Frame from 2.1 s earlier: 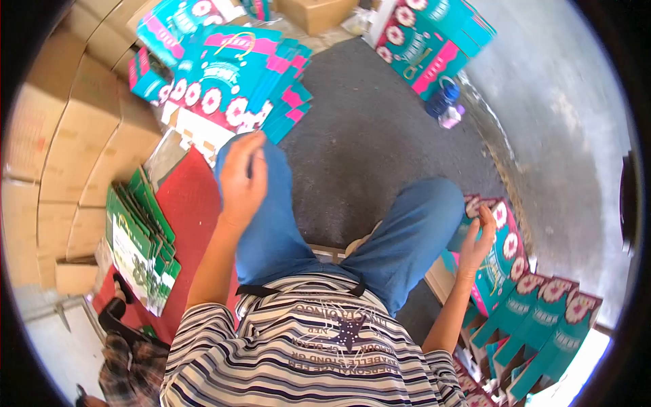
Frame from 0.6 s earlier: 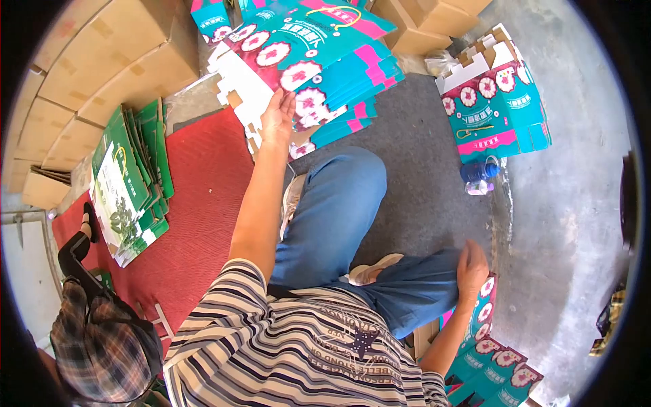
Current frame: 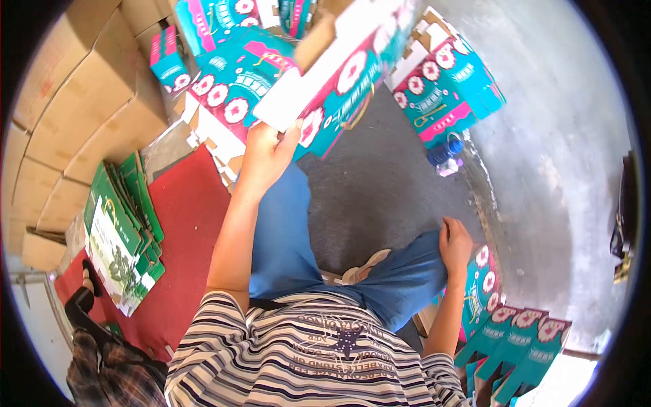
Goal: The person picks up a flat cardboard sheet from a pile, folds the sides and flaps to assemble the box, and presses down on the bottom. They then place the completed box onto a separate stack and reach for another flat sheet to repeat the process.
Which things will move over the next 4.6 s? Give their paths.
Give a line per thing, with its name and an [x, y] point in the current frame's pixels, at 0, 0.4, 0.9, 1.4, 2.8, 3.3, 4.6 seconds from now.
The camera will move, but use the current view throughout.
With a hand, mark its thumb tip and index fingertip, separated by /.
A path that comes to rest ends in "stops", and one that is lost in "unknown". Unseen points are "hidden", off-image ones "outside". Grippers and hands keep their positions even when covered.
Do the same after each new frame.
teal and pink cardboard gift box: [341, 76] [394, 178] [393, 185] [415, 189] [416, 210] [413, 212] [387, 197]
left hand: [299, 126]/[298, 120] [369, 131]/[367, 123] [375, 134]/[370, 129] [381, 187]/[375, 142] [369, 250]/[396, 225] [378, 260]/[396, 238] [362, 232]/[368, 219]
right hand: [447, 222]/[447, 218] [472, 230]/[477, 221] [455, 203]/[449, 209] [439, 165]/[432, 173] [463, 171]/[469, 160] [461, 157]/[469, 154] [446, 197]/[446, 201]

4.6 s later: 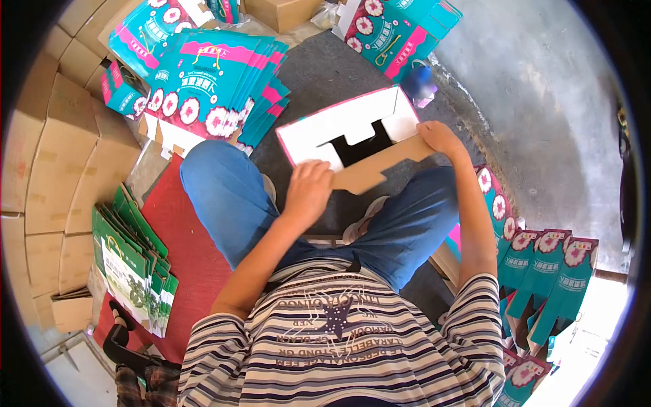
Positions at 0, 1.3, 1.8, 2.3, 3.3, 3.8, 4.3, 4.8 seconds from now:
teal and pink cardboard gift box: [351, 140] [340, 131] [343, 150] [356, 107] [354, 149] stops
left hand: [328, 184]/[330, 168] [314, 153]/[298, 131] [262, 128]/[280, 137] [294, 138]/[292, 116] [304, 148]/[296, 146] [307, 152]/[298, 150] stops
right hand: [417, 123]/[420, 128] [388, 134]/[389, 118] [420, 104]/[402, 120] [440, 109]/[423, 119] [407, 120]/[406, 124] [399, 137]/[400, 138] stops

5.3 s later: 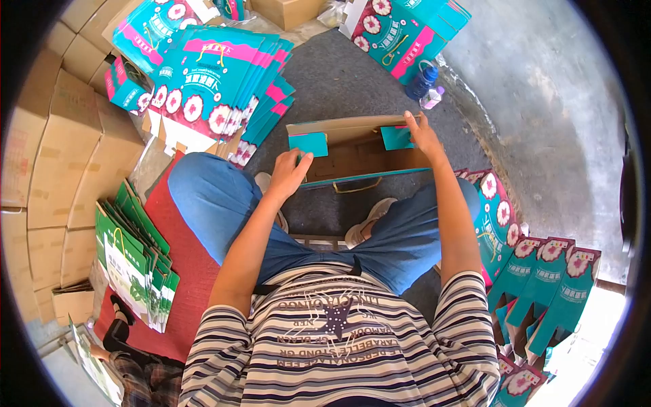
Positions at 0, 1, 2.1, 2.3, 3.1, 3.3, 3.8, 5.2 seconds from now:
teal and pink cardboard gift box: [356, 152] [351, 153] [350, 156] [347, 156] [359, 135] [415, 119] [515, 232] [493, 213]
left hand: [310, 154]/[300, 150] [288, 144]/[295, 138] [306, 174]/[289, 141] [304, 173]/[288, 140] [322, 153]/[314, 151] [370, 134]/[355, 113] [478, 239]/[492, 207] [196, 222]/[198, 213]
right hand: [407, 111]/[422, 112] [394, 149]/[391, 118] [390, 175]/[394, 151] [395, 182]/[394, 156] [407, 129]/[422, 121] [475, 133]/[491, 126] [498, 282]/[509, 282] [387, 116]/[382, 121]

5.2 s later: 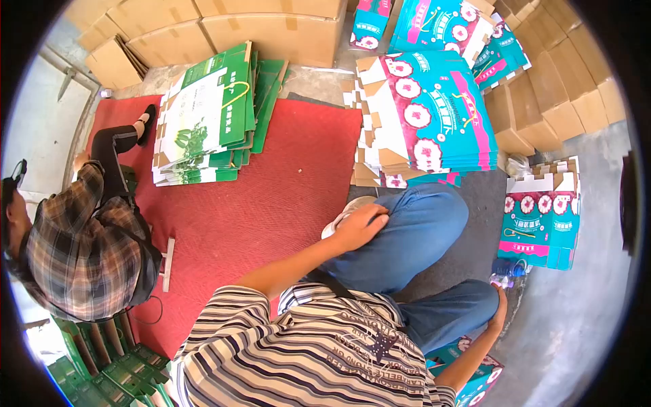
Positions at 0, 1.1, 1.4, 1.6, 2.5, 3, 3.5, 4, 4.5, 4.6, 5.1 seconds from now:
teal and pink cardboard gift box: [427, 112] [428, 113] [429, 115] [429, 115] [459, 119] [475, 130] [520, 183] [506, 259] [483, 276] [488, 279] [500, 282]
left hand: [385, 216]/[385, 207] [385, 151]/[379, 151] [385, 149]/[379, 149] [385, 145]/[375, 138] [486, 152]/[485, 142] [513, 213]/[508, 205] [514, 293]/[512, 284] [496, 307]/[507, 279] [497, 285]/[511, 263] [493, 284]/[511, 264] [482, 289]/[508, 284]
right hand: [501, 285]/[493, 281] [501, 297]/[491, 293] [500, 302]/[491, 298] [500, 308]/[492, 303] [494, 194]/[510, 168] [519, 254]/[518, 220] [496, 282]/[503, 274] [502, 314]/[494, 315] [479, 315]/[472, 319] [487, 317]/[481, 317] [502, 307]/[496, 309]

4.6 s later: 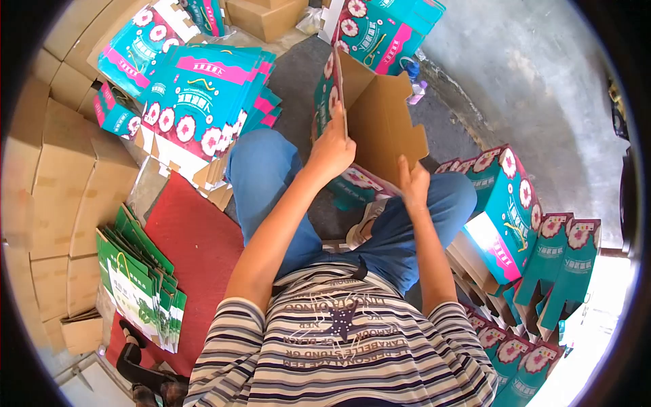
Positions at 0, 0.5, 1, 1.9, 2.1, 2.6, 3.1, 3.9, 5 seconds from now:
teal and pink cardboard gift box: [371, 122] [383, 108] [377, 112] [383, 109] [383, 108] [380, 115] [379, 123] [344, 107] [337, 115]
left hand: [347, 136]/[336, 100] [340, 156]/[352, 118] [355, 162]/[366, 123] [368, 169]/[369, 137] [370, 170]/[369, 141] [369, 158]/[369, 138] [377, 172]/[379, 156] [325, 130]/[303, 103] [332, 149]/[324, 124]
right hand: [402, 154]/[403, 158] [402, 128]/[404, 133] [395, 111]/[400, 88] [393, 57]/[404, 44] [399, 53]/[409, 43] [391, 78]/[398, 64] [409, 97]/[420, 86] [394, 100]/[404, 80] [379, 127]/[375, 107]

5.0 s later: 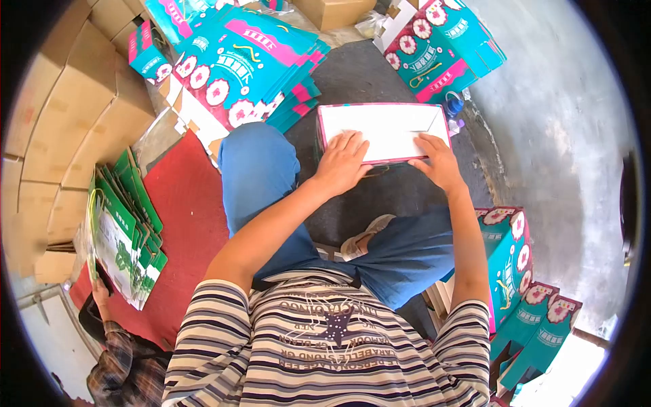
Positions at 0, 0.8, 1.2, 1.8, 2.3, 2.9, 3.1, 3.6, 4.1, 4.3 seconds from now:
teal and pink cardboard gift box: [382, 132] [386, 172] [383, 113] [375, 140] [354, 157] [355, 160] [357, 160] [359, 161] [355, 162] [354, 162]
left hand: [367, 164]/[367, 138] [316, 136]/[320, 155] [323, 134]/[325, 126] [293, 129]/[303, 134] [303, 150]/[289, 138] [313, 168]/[309, 150] [320, 167]/[307, 152] [325, 161]/[301, 156] stops
right hand: [417, 157]/[420, 136] [447, 147]/[438, 153] [471, 134]/[457, 130] [436, 166]/[435, 159] [417, 144]/[408, 149] [392, 164]/[399, 153] [406, 162]/[403, 157] [414, 156]/[412, 150] [392, 153]/[404, 157] [393, 150]/[407, 160]

